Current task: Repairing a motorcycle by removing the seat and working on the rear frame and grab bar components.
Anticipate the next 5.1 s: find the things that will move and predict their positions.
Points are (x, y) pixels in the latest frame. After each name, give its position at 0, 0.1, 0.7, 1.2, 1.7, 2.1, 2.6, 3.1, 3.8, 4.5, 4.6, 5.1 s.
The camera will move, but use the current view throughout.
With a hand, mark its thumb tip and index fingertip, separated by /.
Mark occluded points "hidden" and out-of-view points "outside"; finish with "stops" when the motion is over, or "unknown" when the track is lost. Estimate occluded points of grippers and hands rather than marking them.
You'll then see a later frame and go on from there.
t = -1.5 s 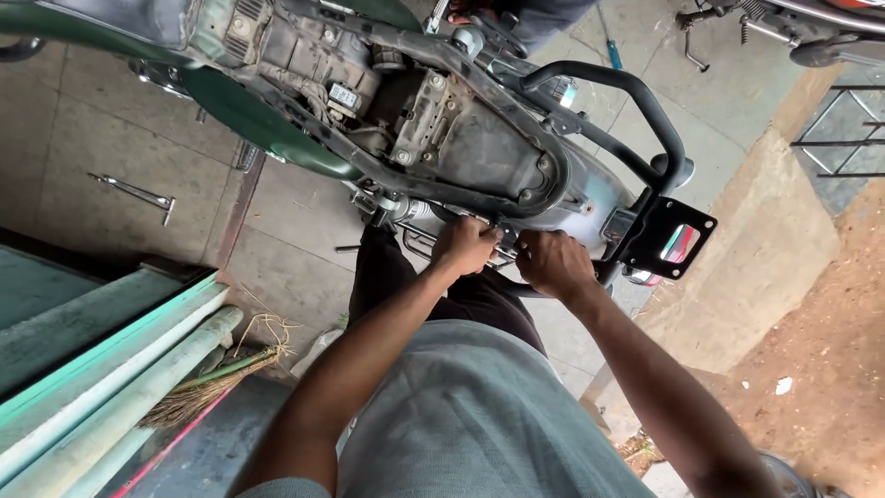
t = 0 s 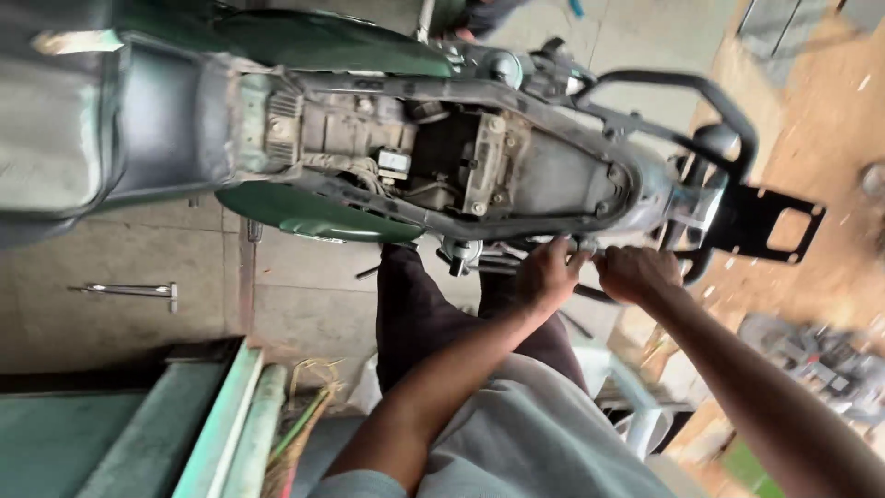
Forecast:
metal extension tube: hidden hidden hidden (365, 288) (439, 311) (623, 342) (680, 264) (645, 253) (649, 263) (646, 268) stops
steel Allen key: (589, 253) (603, 250) (542, 330) hidden hidden hidden hidden hidden hidden hidden hidden hidden
left hand: (586, 254)/(573, 250) (581, 261)/(591, 241) (587, 251)/(585, 246) (527, 240)/(528, 235) (599, 238)/(601, 231) (590, 261)/(614, 253) (598, 272)/(638, 246) (602, 272)/(640, 246) (597, 278)/(613, 261) (598, 279)/(634, 248) (592, 279)/(628, 252) (599, 278)/(635, 256)
right hand: (603, 257)/(614, 268) (614, 264)/(618, 261) (546, 342)/(545, 340) (361, 285)/(359, 296) (436, 304)/(438, 309) (646, 348)/(637, 336) (705, 268)/(698, 255) (674, 252)/(657, 242) (678, 258)/(657, 265) (673, 263)/(654, 273) stops

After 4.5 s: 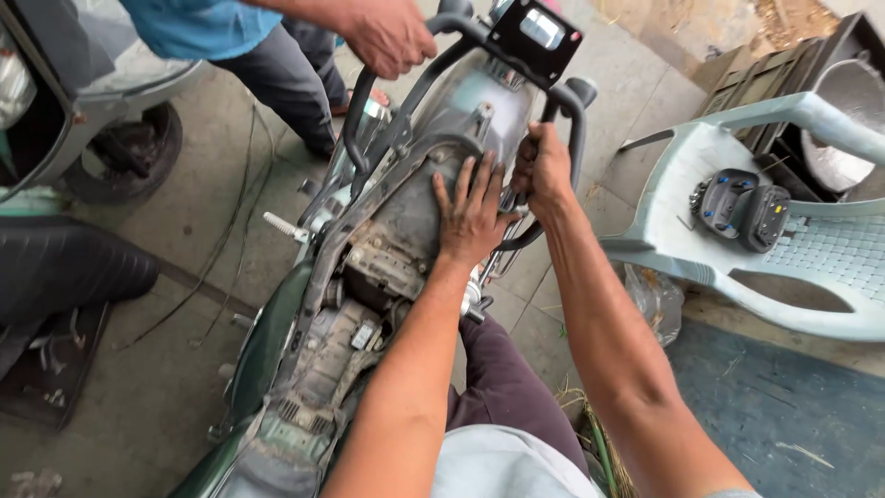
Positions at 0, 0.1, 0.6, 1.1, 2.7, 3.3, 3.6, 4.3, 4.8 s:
metal extension tube: (527, 159) (529, 156) (529, 159) (626, 334) (508, 205) (512, 209) (514, 212) hidden hidden
left hand: (522, 212)/(500, 160) (520, 214)/(506, 164) (521, 209)/(512, 160) (509, 215)/(512, 199) (792, 317)/(786, 295) (600, 131)/(596, 120) (595, 346)/(591, 302) (505, 197)/(517, 198) (513, 197)/(524, 208)
right hand: (537, 123)/(537, 151) (538, 120)/(539, 152) (541, 123)/(538, 155) (642, 315)/(621, 336) (505, 213)/(507, 205) (507, 200)/(512, 180) (526, 220)/(515, 214) (551, 199)/(520, 205) (530, 224)/(517, 222)

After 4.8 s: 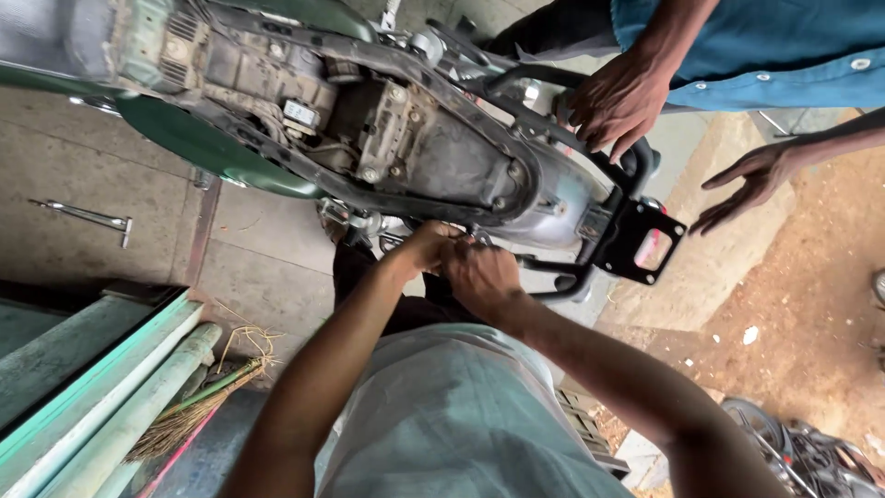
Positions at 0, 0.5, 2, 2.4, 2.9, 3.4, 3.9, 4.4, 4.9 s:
metal extension tube: hidden (496, 258) (495, 248) (499, 263) hidden hidden hidden hidden (721, 280)
steel Allen key: (465, 237) (477, 251) (482, 247) (484, 247) (464, 240) (464, 243) (455, 261) (443, 283) (429, 310)
left hand: (474, 243)/(465, 255) (474, 245)/(472, 254) (475, 237)/(467, 245) (476, 238)/(468, 246) (474, 237)/(469, 253) (470, 240)/(471, 246) (466, 246)/(469, 250) (452, 264)/(451, 277) (448, 313)/(447, 296)
right hand: (459, 264)/(458, 251) (496, 270)/(508, 271) (501, 253)/(507, 248) (498, 263)/(511, 257) (469, 270)/(481, 268) (484, 275)/(480, 266) (460, 265)/(437, 253) (429, 273)/(433, 239) (710, 284)/(697, 284)

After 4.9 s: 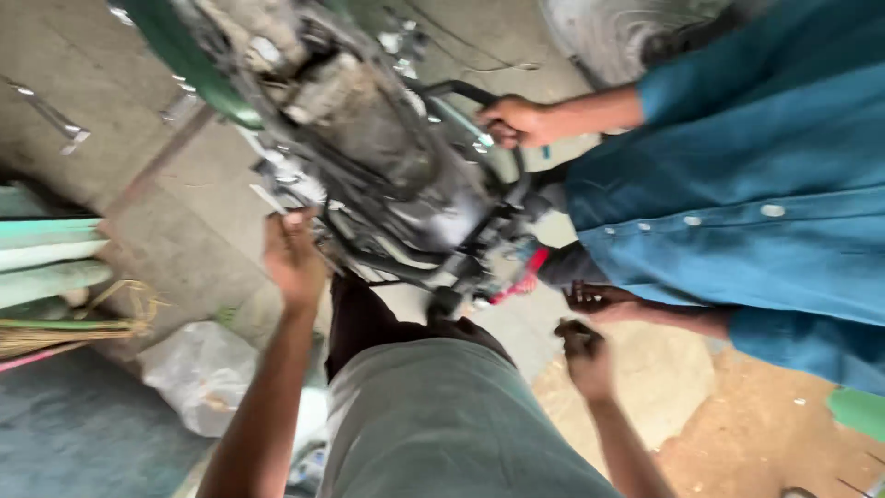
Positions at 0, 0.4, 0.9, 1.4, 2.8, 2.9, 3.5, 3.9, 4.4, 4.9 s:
metal extension tube: (578, 333) (566, 278) (543, 172) (443, 83) (435, 82) (440, 89) (450, 105) (442, 98) (441, 82) (432, 76)
steel Allen key: (281, 206) (393, 216) (483, 180) hidden (441, 119) (442, 120) (444, 116) (443, 117) (445, 107) (442, 107)
left hand: (296, 214)/(306, 207) (402, 236)/(393, 228) (480, 200)/(469, 189) (429, 166)/(391, 138) (449, 142)/(430, 119) (448, 139)/(430, 118) (453, 131)/(440, 116) (454, 125)/(445, 121) stops
right hand: (568, 334)/(558, 332) (562, 357)/(557, 354) (517, 183)/(518, 160) (434, 92)/(448, 82) (426, 94)/(441, 89) (432, 99)/(446, 96) (449, 114)/(455, 107) (446, 109)/(446, 97) (433, 92)/(442, 86) (426, 89)/(440, 90)

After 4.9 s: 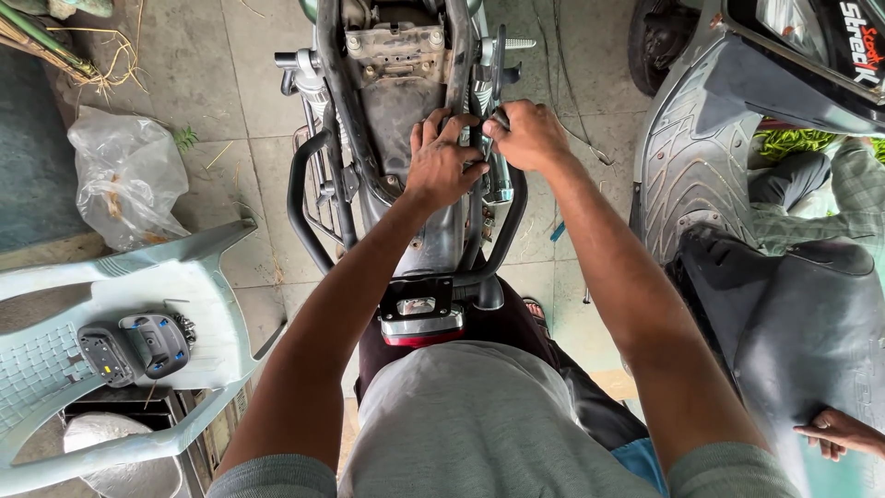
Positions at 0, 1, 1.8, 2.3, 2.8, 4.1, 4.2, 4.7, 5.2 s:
metal extension tube: (499, 119) (502, 124) (536, 74) (502, 73) (491, 69) (500, 55) (494, 53) (580, 232) (499, 162)
steel Allen key: (485, 152) (486, 154) (488, 127) (488, 134) (487, 136) (479, 134) (475, 139) hidden hidden
left hand: (485, 174)/(480, 163) (488, 169)/(481, 158) (485, 163)/(483, 131) (488, 162)/(482, 139) (487, 161)/(479, 136) (476, 165)/(474, 147) (473, 164)/(471, 153) (484, 170)/(480, 159) (478, 174)/(474, 160)
right hand: (484, 125)/(496, 135) (487, 122)/(494, 127) (550, 48)/(544, 42) (519, 36)/(510, 32) (494, 49)/(495, 41) (501, 62)/(490, 77) (498, 74)/(491, 92) (560, 212)/(555, 222) (484, 158)/(487, 153)

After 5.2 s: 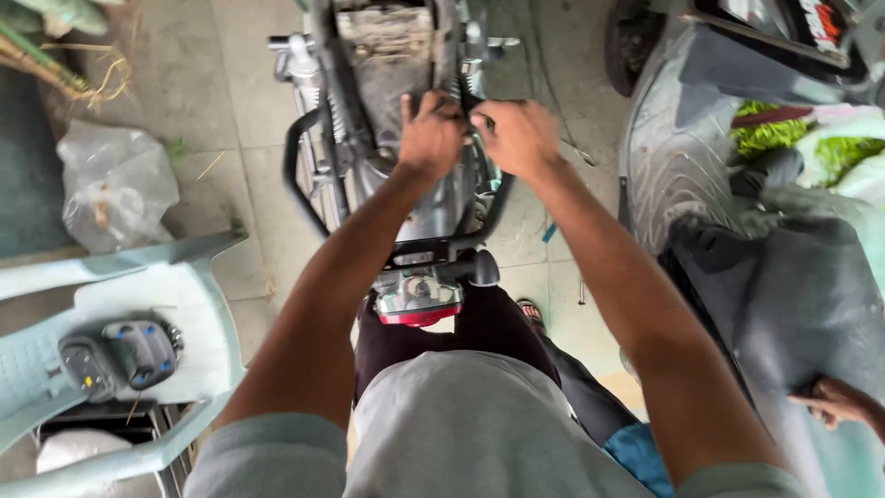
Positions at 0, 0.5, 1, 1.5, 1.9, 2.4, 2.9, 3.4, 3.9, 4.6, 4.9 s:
metal extension tube: (488, 125) (505, 173) (670, 300) (716, 335) (846, 443) hidden hidden hidden hidden hidden hidden
steel Allen key: hidden hidden hidden hidden hidden hidden hidden (473, 142) (455, 142) (460, 150) (462, 152)
left hand: (468, 147)/(463, 133) (465, 144)/(464, 129) (465, 142)/(466, 119) (466, 144)/(463, 124) (468, 148)/(456, 127) (453, 137)/(443, 118) (464, 142)/(461, 120) (462, 142)/(475, 110) (478, 178)/(445, 169) (473, 165)/(464, 176) (475, 159)/(463, 173)
right hand: (474, 120)/(476, 116) (462, 199)/(480, 192) (663, 321)/(672, 318) (715, 331)/(707, 321) (850, 423)/(843, 424) outside (722, 209)/(718, 197) (468, 158)/(476, 142) (454, 146)/(461, 147) (457, 142)/(466, 145) (456, 143)/(470, 150)

